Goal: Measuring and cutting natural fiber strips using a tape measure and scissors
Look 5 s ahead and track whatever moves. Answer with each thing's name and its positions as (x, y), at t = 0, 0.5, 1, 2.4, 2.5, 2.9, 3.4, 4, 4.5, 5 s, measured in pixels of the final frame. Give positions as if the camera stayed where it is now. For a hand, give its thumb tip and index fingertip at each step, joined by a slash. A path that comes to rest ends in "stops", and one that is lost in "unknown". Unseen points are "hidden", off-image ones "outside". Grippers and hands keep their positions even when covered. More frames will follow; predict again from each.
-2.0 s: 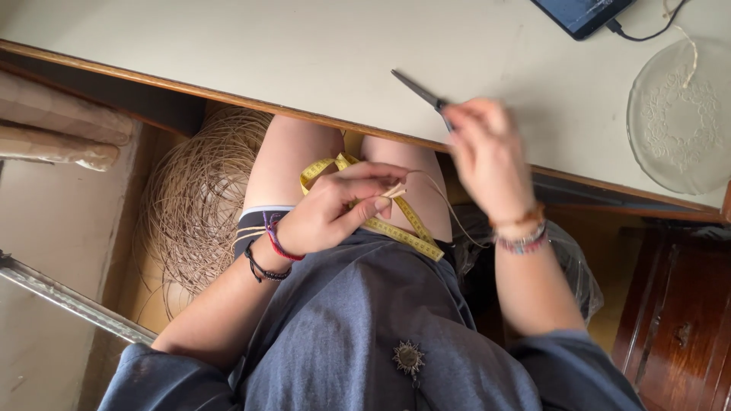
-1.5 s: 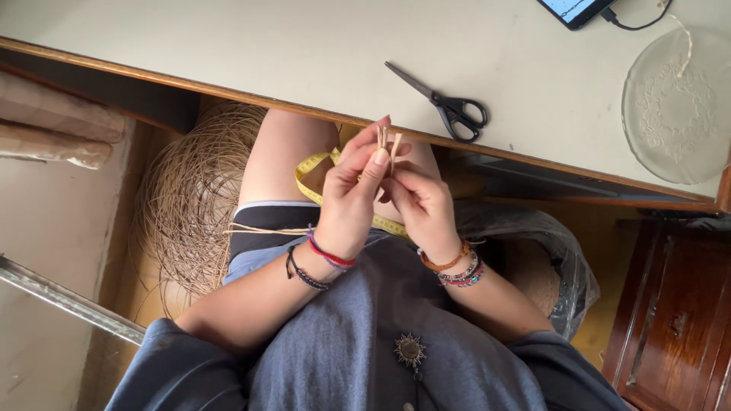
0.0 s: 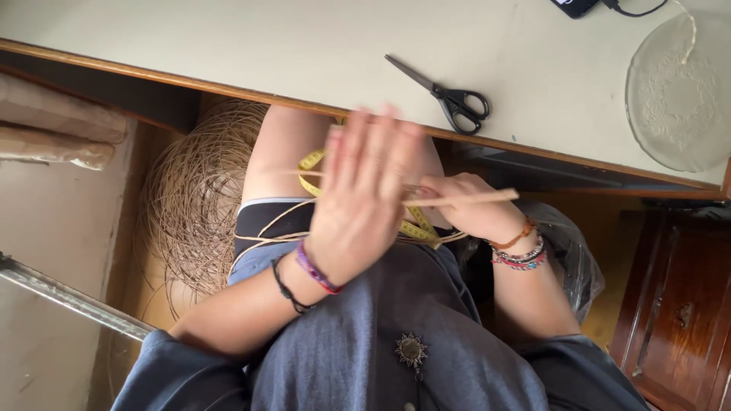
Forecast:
bunch of tan fiber strips: (411, 202) (389, 217) (349, 173) (322, 201) (321, 212) (346, 174) (356, 176) (375, 194) (322, 212) (358, 204)
left hand: (398, 187)/(412, 124) (412, 197)/(407, 170) (290, 182)/(304, 164) (330, 176)/(346, 160) (425, 234)/(430, 182) (277, 183)/(283, 185) (329, 182)/(338, 181) (371, 197)/(376, 197) (422, 224)/(408, 191) (390, 226)/(372, 191)
right hand: (418, 194)/(435, 204) (421, 188)/(412, 194) (486, 205)/(497, 216) (466, 206)/(473, 210) (442, 212)/(455, 215) (520, 193)/(523, 208) (512, 195)/(508, 202) (476, 201)/(479, 204) (435, 204)/(424, 200) (434, 204)/(429, 205)

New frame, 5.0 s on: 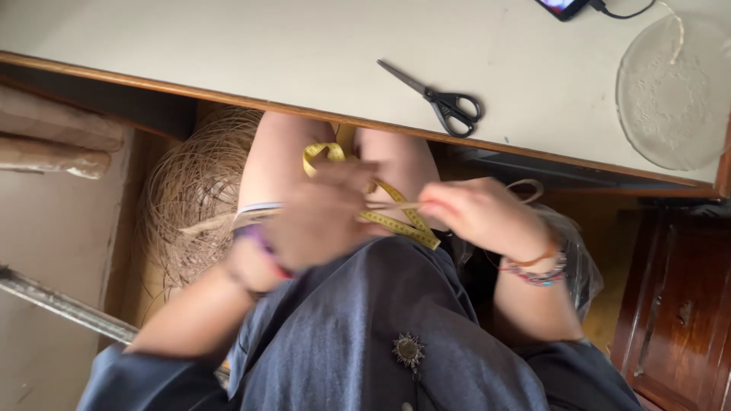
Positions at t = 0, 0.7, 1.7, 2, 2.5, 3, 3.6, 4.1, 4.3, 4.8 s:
black-handled scissors: (435, 97) (435, 97) (428, 98) (420, 108) (424, 212) (415, 220) (416, 196) (436, 100) (427, 99) (427, 101)
bunch of tan fiber strips: (354, 208) (318, 218) (337, 188) (336, 187) (340, 193) (363, 213) (358, 202) (359, 192) (362, 191) (369, 154)
left hand: (386, 229)/(368, 195) (406, 225)/(391, 202) (364, 182)/(363, 186) (354, 178)/(355, 191) (363, 182)/(372, 198) (396, 217)/(390, 238) (389, 199)/(386, 217) (384, 187)/(390, 201) (388, 183)/(393, 201) (381, 136)/(399, 145)
right hand: (430, 207)/(425, 207) (415, 211)/(401, 207) (457, 125)/(449, 92) (452, 131)/(444, 94) (428, 256)/(419, 225) (410, 266)/(405, 230) (405, 239)/(410, 219) (458, 133)/(460, 92) (451, 122)/(447, 102) (400, 178)/(396, 193)

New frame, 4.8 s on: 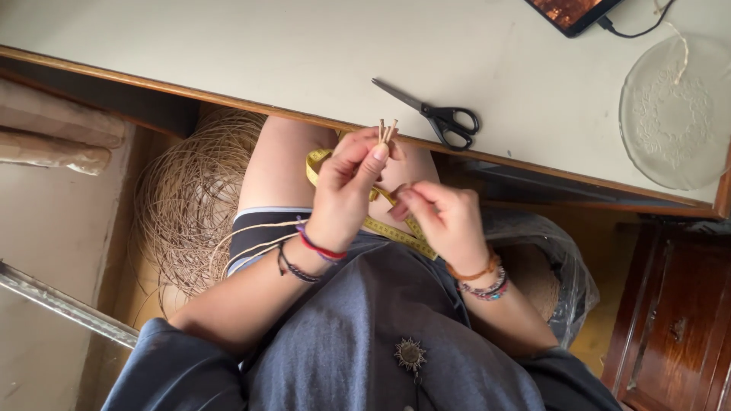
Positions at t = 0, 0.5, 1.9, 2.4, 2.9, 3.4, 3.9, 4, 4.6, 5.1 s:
bunch of tan fiber strips: (371, 166) (371, 177) (377, 184) (364, 244) (386, 215) (352, 180) (323, 218) (354, 191) (331, 210) (322, 225)
left hand: (383, 148)/(401, 157) (396, 166)/(406, 176) (397, 167)/(412, 173) (405, 184)/(397, 188) (338, 178)/(332, 135) (309, 184)/(339, 168) (397, 204)/(404, 200) (337, 193)/(358, 185) (380, 212)/(392, 211) (427, 241)/(409, 212)
right hand: (401, 189)/(397, 204) (415, 181)/(416, 162) (425, 178)/(415, 159) (404, 200)/(406, 217) (449, 225)/(466, 237) (505, 216)/(519, 227) (461, 223)/(455, 222) (493, 219)/(506, 228) (471, 221)/(479, 229) (442, 224)/(430, 219)

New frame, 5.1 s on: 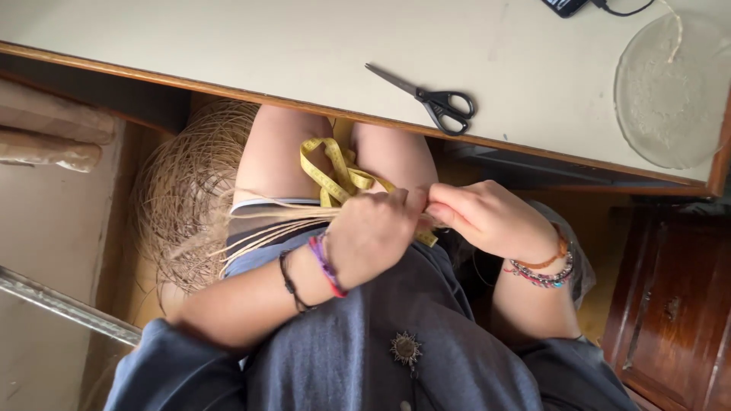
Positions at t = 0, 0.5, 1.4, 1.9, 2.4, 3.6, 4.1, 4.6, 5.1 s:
black-handled scissors: (426, 97) (426, 97) (426, 97) (426, 97) (426, 97) (426, 97) (425, 98) (424, 122) (418, 185)
bunch of tan fiber strips: (320, 215) (338, 191) (333, 203) (313, 209) (272, 204) (306, 206) (325, 190) (320, 171) (343, 179)
left hand: (425, 227)/(407, 198) (328, 186)/(309, 187) (385, 211)/(369, 203) (425, 224)/(412, 213) (365, 207)/(347, 190) (371, 221)/(357, 181) (364, 185)/(360, 178) (333, 173)/(332, 174) (352, 181)/(352, 191)
right hand: (440, 210)/(428, 206) (463, 205)/(457, 208) (469, 207)/(449, 199) (435, 215)/(414, 206) (442, 207)/(428, 200) (429, 198)/(421, 199) (453, 131)/(449, 106) (448, 147)/(443, 115) (419, 215)/(399, 198)

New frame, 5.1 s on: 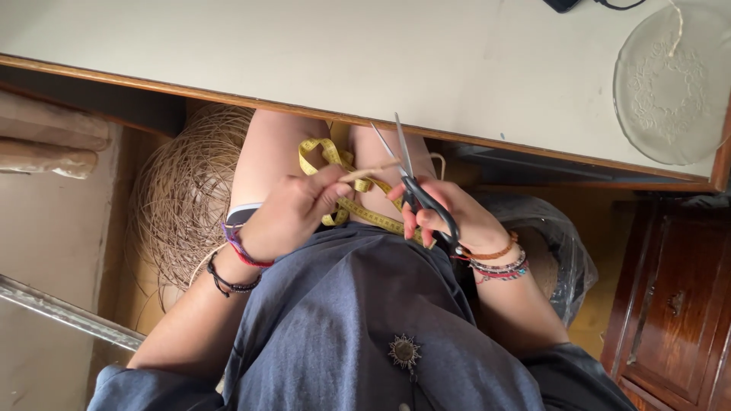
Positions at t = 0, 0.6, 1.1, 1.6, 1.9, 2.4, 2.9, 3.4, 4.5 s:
black-handled scissors: (412, 188) (419, 191) (435, 88) (431, 82) stops
yellow tape measure: (356, 196) (356, 196) (356, 196) (356, 196) (356, 196) (348, 191) (373, 197) (375, 203) (368, 205)
bunch of tan fiber strips: (337, 183) (362, 194) (352, 172) (303, 171) (223, 215) hidden hidden hidden hidden
single tan fiber strip: hidden hidden (427, 184) (398, 171) (393, 172) (389, 178) (405, 188) (417, 171) (427, 204)
left hand: (346, 185)/(346, 195) (369, 198)/(364, 224) (355, 177)/(353, 200) (315, 170)/(307, 192) (307, 176)/(303, 178) (325, 156)/(315, 146) (375, 198)/(397, 200) (380, 186)/(390, 183) (333, 199)/(331, 193)
right hand: (414, 218)/(394, 201) (431, 221)/(414, 220) (452, 121)/(456, 96) (403, 169)/(394, 177) (402, 174)/(391, 182) (401, 183)/(389, 179) (411, 189)/(405, 205) (424, 180)/(414, 194) (439, 206)/(438, 226)

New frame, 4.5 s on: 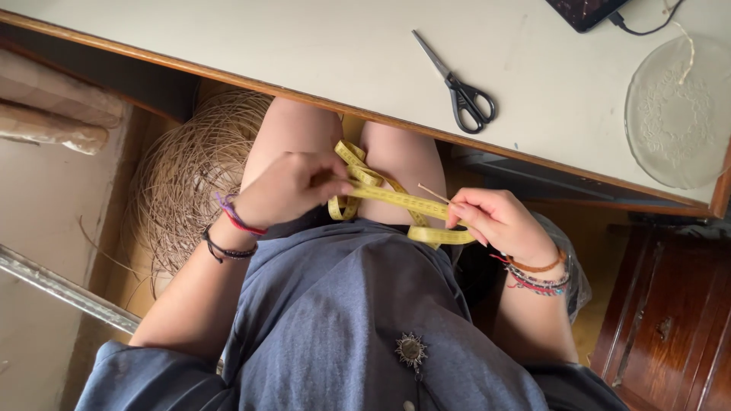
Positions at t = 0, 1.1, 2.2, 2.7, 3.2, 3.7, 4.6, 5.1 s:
yellow tape measure: (388, 196) (394, 209) (379, 191) (399, 188) (356, 176) (380, 198) (397, 210) (384, 199)
single tan fiber strip: (445, 200) (403, 200) (384, 200) (399, 186) (335, 206) (380, 196) (375, 204) (377, 194)
left hand: (351, 189)/(348, 184) (393, 196)/(388, 190) (323, 170)/(307, 149) (357, 179)/(347, 175) (427, 228)/(420, 217) (352, 199)/(349, 180) (392, 211)/(383, 198) (329, 194)/(323, 187)
right hand: (454, 205)/(452, 224) (413, 212)/(410, 220) (444, 216)/(439, 223) (482, 209)/(472, 217) (433, 224)/(431, 231) (452, 214)/(446, 224) (434, 216)/(427, 224) (451, 203)/(442, 208)

